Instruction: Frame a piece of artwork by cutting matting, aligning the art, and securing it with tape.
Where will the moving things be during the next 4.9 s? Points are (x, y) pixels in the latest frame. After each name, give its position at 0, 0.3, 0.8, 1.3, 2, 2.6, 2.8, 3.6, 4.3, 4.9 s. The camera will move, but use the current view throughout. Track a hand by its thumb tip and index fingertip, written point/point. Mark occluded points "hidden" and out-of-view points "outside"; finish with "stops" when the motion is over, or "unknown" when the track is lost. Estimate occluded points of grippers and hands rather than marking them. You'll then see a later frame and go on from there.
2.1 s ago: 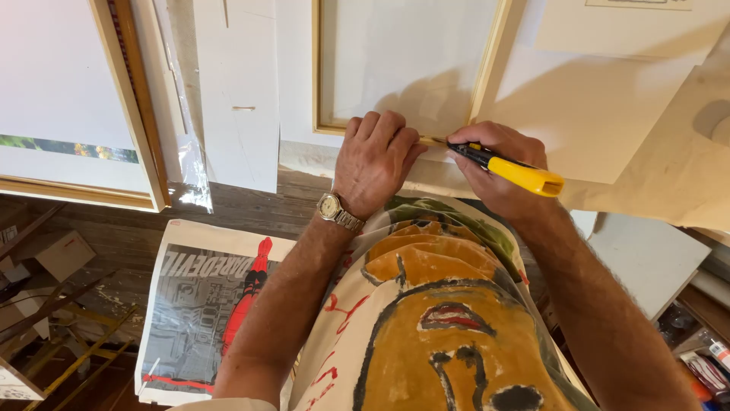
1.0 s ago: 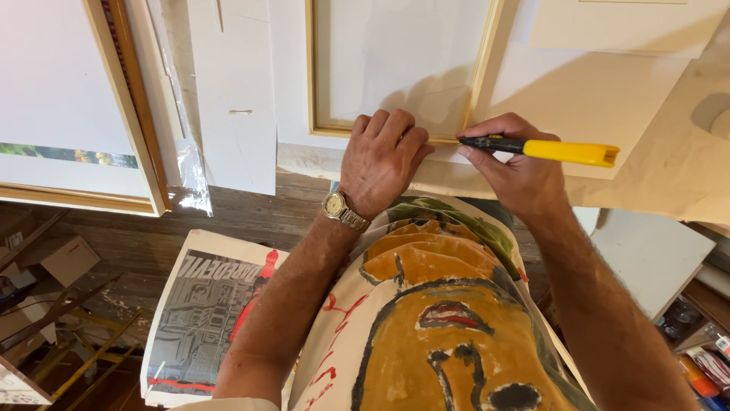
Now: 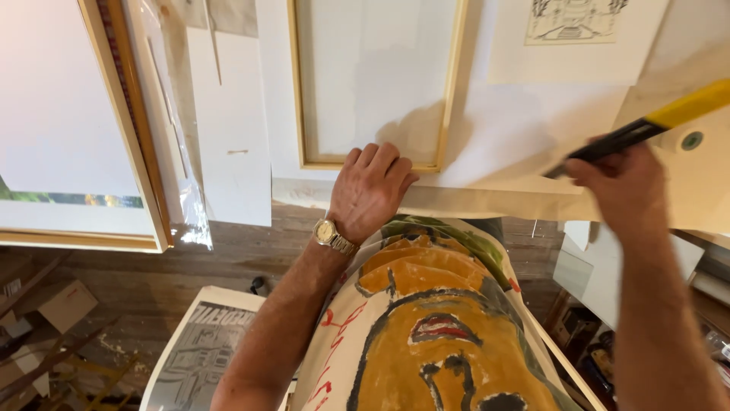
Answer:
yellow and black utility knife: (644, 128) (675, 115) stops
small light wooden picture frame: (375, 78) (342, 35) stops
ink drawing in white mat: (574, 29) (574, 29) outside outside (562, 29) (509, 50) (475, 58) (604, 315) (394, 33) (368, 57)
left hand: (420, 170)/(402, 171) (468, 135)/(459, 126) (510, 75)/(511, 22) (535, 96)/(534, 70) (410, 132)/(414, 103) (290, 214)/(293, 169) (303, 191)/(300, 148) (418, 219)/(432, 224) (289, 171)/(284, 159) (300, 150)/(296, 138)
right hand: (566, 166)/(587, 147) (659, 137)/(686, 145) (674, 34)/outside (713, 70)/(717, 31) (602, 164)/(604, 128) (599, 227)/(605, 164) (572, 226)/(577, 168) (556, 221)/(533, 218) (468, 139)/(486, 90) (440, 125)/(452, 106)

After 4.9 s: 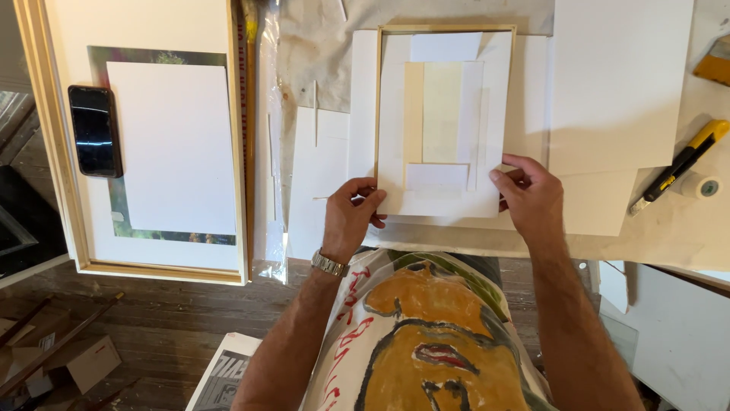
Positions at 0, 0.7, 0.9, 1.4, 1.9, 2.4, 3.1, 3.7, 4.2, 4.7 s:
small light wooden picture frame: (445, 114) (445, 114) (441, 120) (441, 114) (528, 129) (535, 108) (552, 143) (513, 182) (506, 186) (494, 160)
ink drawing in white mat: (443, 123) (439, 122) (439, 121) (440, 115) (508, 125) (512, 108) (541, 144) (502, 187) (495, 187) (484, 166)
left hand: (382, 193)/(376, 184) (387, 202)/(366, 163) (382, 196)/(365, 162) (375, 189)/(370, 161) (496, 224)/(514, 208) (490, 209)/(507, 193) (462, 168)/(465, 145) (431, 109)/(442, 95) (422, 121)/(445, 110) (397, 141)/(415, 132)
right hand: (495, 172)/(502, 159) (492, 173)/(501, 156) (487, 173)/(491, 155) (441, 203)/(447, 161) (549, 208)/(556, 173) (555, 224)/(534, 186) (615, 218)/(611, 191) (581, 255)/(575, 216) (593, 172)/(580, 139) (585, 165)/(582, 122)

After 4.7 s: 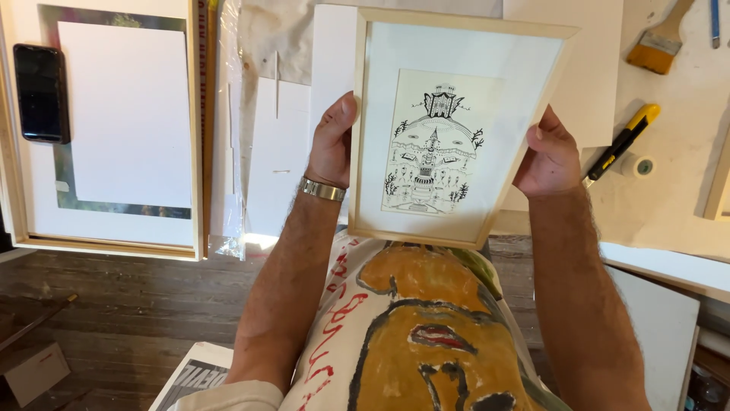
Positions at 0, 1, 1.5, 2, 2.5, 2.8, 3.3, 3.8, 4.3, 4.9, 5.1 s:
small light wooden picture frame: (449, 131) (455, 71) (430, 99) (421, 99) stops
ink drawing in white mat: (441, 140) (447, 84) (429, 105) (416, 105) (413, 99) (413, 99) (413, 99) hidden hidden hidden hidden
small white backing board: (587, 74) (587, 74) (587, 74) (587, 74) (586, 27) (560, 6) (450, 42) (420, 77) (418, 72) (417, 83) (413, 90)
left hand: (351, 102)/(370, 95) (358, 39)/(345, 66) (352, 127)/(358, 125) (356, 129)/(354, 138) (350, 115)/(362, 115) (392, 82)/(408, 82) (373, 132)/(374, 108) (358, 147)/(356, 129) (360, 146)/(351, 110) (383, 97)/(373, 46) (381, 67)/(368, 19)
right hand: (530, 133)/(527, 94) (549, 73)/(531, 28) (494, 140)/(469, 143) (500, 128)/(502, 113) (610, 70)/(614, 77) (606, 82)/(604, 67) (544, 91)/(553, 58) (487, 116)/(488, 103) (471, 123)/(477, 100) (457, 111)/(474, 50) (447, 82)/(471, 27)

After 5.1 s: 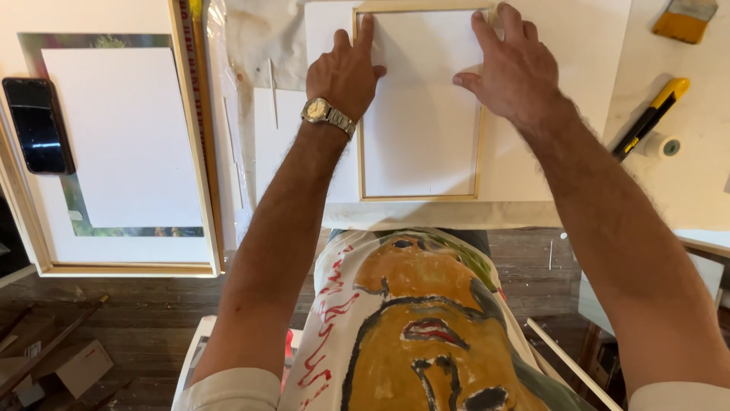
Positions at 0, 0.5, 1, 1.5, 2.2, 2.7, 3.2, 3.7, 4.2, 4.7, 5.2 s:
small light wooden picture frame: (420, 103) (422, 104) (450, 124) (524, 145) (451, 95) (430, 129) (484, 140) (474, 145) (471, 139) (466, 157) (515, 129)
ink drawing in white mat: hidden hidden hidden (509, 143) (444, 97) (426, 132) (476, 146) (465, 152) (464, 146) (459, 153) (505, 140)
small white backing board: (420, 105) (423, 104) (448, 121) hidden hidden hidden hidden hidden hidden hidden hidden
left hand: (382, 67)/(365, 16) (376, 163)/(348, 126) (381, 163)/(372, 144) (407, 165)/(397, 139) (351, 130)/(354, 110) (342, 164)/(344, 143) (391, 176)/(397, 155) (374, 171)/(382, 156) (369, 166)/(378, 153) (382, 170)/(391, 164) (410, 154)/(426, 135)
right hand: (455, 80)/(479, 17) (458, 151)/(487, 119) (516, 145)/(520, 130) (630, 150)/(641, 101) (557, 98)/(526, 88) (527, 126)/(491, 110) (574, 147)/(539, 119) (565, 155)/(539, 120) (562, 152)/(530, 122) (559, 255)/(516, 211) (608, 148)/(582, 108)

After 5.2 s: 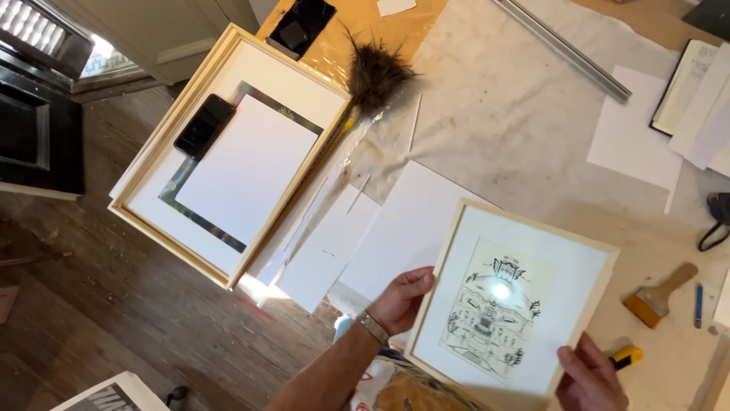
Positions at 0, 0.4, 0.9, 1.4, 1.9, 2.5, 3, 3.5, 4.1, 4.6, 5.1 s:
small light wooden picture frame: (508, 304) (524, 220) (493, 52) (498, 71) (478, 74) (478, 74) (478, 74) (478, 74) (478, 74) (478, 74) hidden
ink drawing in white mat: (498, 308) (508, 214) hidden hidden hidden hidden hidden hidden hidden hidden hidden
large white foam board: (411, 234) (411, 234) (411, 234) (411, 234) (411, 234) (411, 234) (411, 234) (411, 234) (411, 234) (411, 234) (473, 291)
long metal ruler: (561, 46) (561, 46) (561, 46) (561, 46) (561, 46) (561, 46) (588, 35) hidden hidden hidden hidden
left hand: (432, 279)/(447, 274) (386, 257)/(401, 247) (344, 254)/(361, 243) (362, 272)/(370, 253) (371, 264)/(380, 257) (507, 148)/(503, 116) (517, 138)/(508, 113) (518, 134)/(508, 113) (497, 151)/(490, 114) (363, 271)/(358, 250) (354, 270)/(345, 246)
right hand: (564, 348)/(556, 314) (572, 221)/(568, 212) (496, 68)/(497, 48) (472, 106)/(470, 77) (445, 202)/(451, 186) (557, 316)/(560, 302) (607, 93)/(625, 73) unknown

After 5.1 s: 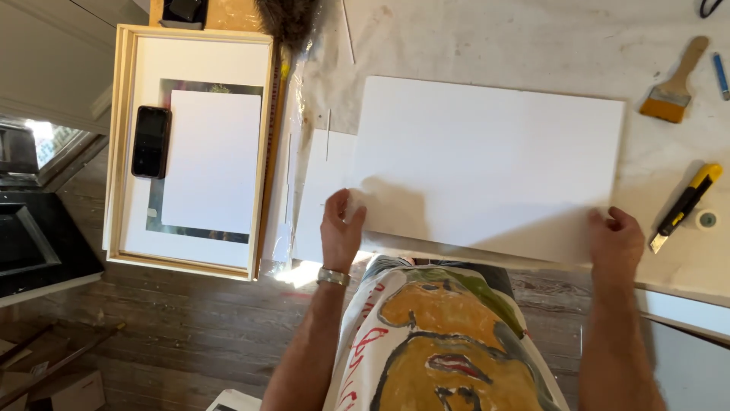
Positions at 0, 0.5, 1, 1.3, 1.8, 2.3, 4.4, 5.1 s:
large white foam board: (485, 169) (509, 195) (486, 191) (496, 197) (484, 194) stops
left hand: (362, 208)/(344, 191) (359, 238)/(353, 219) (345, 260)/(321, 223) (346, 258)/(324, 221) (404, 235)/(391, 204) (413, 218)/(391, 186) (445, 128)/(424, 98) (470, 93)/(451, 63)
right hand: (596, 213)/(608, 212) (611, 237)/(641, 227) (587, 226)/(613, 216) (595, 237)/(622, 232) (413, 233)/(424, 196) (565, 279)/(606, 257) (648, 296)/(614, 308) outside

